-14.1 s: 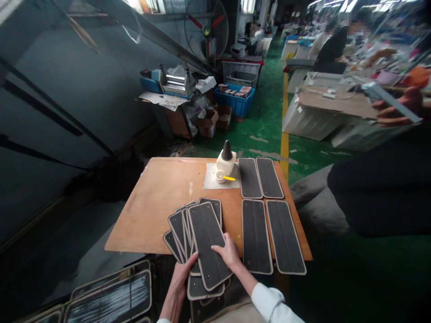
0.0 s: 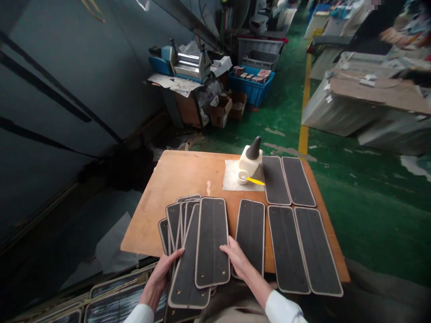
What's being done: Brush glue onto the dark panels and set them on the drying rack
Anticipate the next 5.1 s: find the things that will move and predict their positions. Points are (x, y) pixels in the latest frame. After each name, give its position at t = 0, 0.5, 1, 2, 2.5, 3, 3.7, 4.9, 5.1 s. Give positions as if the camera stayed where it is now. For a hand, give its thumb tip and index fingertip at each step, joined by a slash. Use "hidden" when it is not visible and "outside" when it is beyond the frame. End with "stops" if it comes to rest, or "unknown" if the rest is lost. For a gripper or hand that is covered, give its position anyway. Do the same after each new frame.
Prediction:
dark panel with beige trim: (213, 242) (206, 234) (217, 231) (206, 217) stops
dark panel with beige trim: (187, 265) (176, 257) (168, 243) (172, 231) (205, 191) (218, 173) (220, 169) stops
dark panel with beige trim: hidden hidden hidden hidden (169, 226) (171, 221) (167, 230) (189, 191) (196, 177)
stack of dark panels: (178, 240) (170, 237) (159, 232) (151, 234) (157, 223) (158, 217) (153, 226) (150, 220) (151, 216)
left hand: (183, 249)/(184, 245) (178, 243)/(178, 238) (166, 237)/(166, 234) (155, 226)/(158, 225) (153, 223)/(157, 227) (155, 225)/(156, 226) (153, 223)/(157, 224) (149, 212)/(152, 212) (146, 211)/(147, 211)
right hand: (221, 248)/(217, 239) (214, 242)/(212, 233) (225, 243)/(230, 229) (181, 222)/(187, 225) (212, 181)/(214, 185) (224, 168)/(225, 159) (215, 174)/(213, 168) (190, 186)/(192, 188) (197, 173)/(200, 176)

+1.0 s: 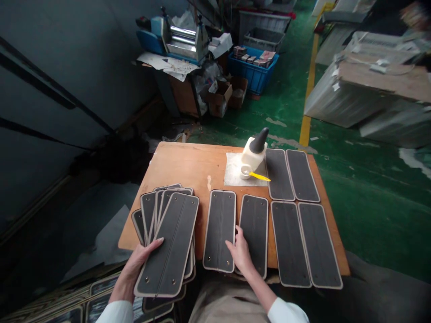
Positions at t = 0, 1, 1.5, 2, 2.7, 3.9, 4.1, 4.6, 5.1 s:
dark panel with beige trim: (220, 231) (208, 217) stops
dark panel with beige trim: (168, 244) (172, 231) (206, 188) (219, 168) (221, 163) stops
dark panel with beige trim: hidden hidden (169, 224) (171, 219) (167, 229) (189, 188) (197, 173) (196, 167) (196, 166)
stack of dark panels: (158, 233) (149, 235) (156, 223) (157, 215) (151, 227) (149, 219) (149, 215) (148, 215) (140, 216)
left hand: (166, 239)/(166, 234) (153, 227)/(157, 224) (152, 224)/(156, 226) (153, 225)/(155, 225) (151, 224)/(156, 223) (146, 212)/(150, 211) (143, 211)/(144, 210) (143, 210)/(143, 210) (140, 207)/(141, 204)
right hand: (229, 242)/(233, 228) (182, 222)/(188, 225) (214, 178)/(217, 182) (226, 162)/(227, 153) (217, 169)/(214, 163) (190, 183)/(192, 184) (197, 168)/(201, 171) (202, 166)/(207, 158) (164, 203)/(172, 191)

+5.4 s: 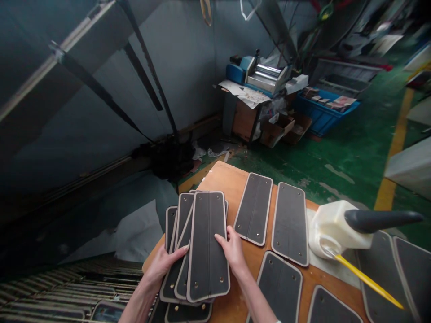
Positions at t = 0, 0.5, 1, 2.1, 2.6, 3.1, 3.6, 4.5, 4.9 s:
dark panel with beige trim: (209, 245) (228, 197) (224, 193) stops
dark panel with beige trim: hidden (184, 246) (185, 255) (222, 308) outside stops
dark panel with beige trim: hidden hidden hidden outside outside outside (180, 287) (181, 308) (181, 308)
stack of dark panels: (185, 254) (165, 242) (157, 268) outside outside outside outside outside outside
left hand: (188, 245)/(185, 237) (168, 245)/(166, 242) (162, 258)/(162, 249) outside outside outside outside outside outside
right hand: (217, 233)/(222, 235) (235, 192)/(238, 194) (216, 217)/(221, 212) (237, 307)/(245, 313) outside outside (195, 282)/(192, 278) outside/(197, 318) outside

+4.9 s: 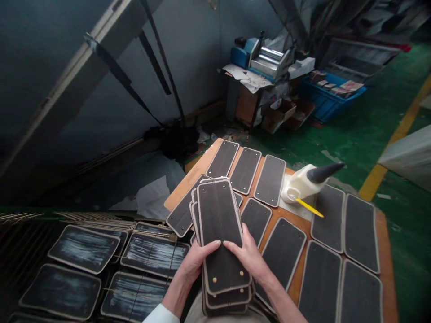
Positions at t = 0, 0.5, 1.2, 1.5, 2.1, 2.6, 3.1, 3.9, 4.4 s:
stack of dark panels: (221, 240) (248, 259) (250, 264) (250, 265) (247, 262) (246, 257) stops
yellow glue brush: (308, 207) (308, 207) (309, 209) (309, 203) (309, 211) (314, 207) (318, 215) (322, 217) (324, 219)
left hand: (219, 242)/(217, 229) (249, 284)/(243, 266) (247, 290)/(242, 293) (249, 292)/(244, 295) (244, 295)/(239, 295) (241, 290)/(237, 290) stops
right hand: (226, 240)/(232, 223) (256, 254)/(255, 240) (315, 218)/(316, 206) (309, 207)/(304, 202) (310, 215)/(304, 209) (317, 212)/(310, 206) (321, 220)/(315, 214) (326, 217)/(328, 218) (333, 218)/(331, 222)

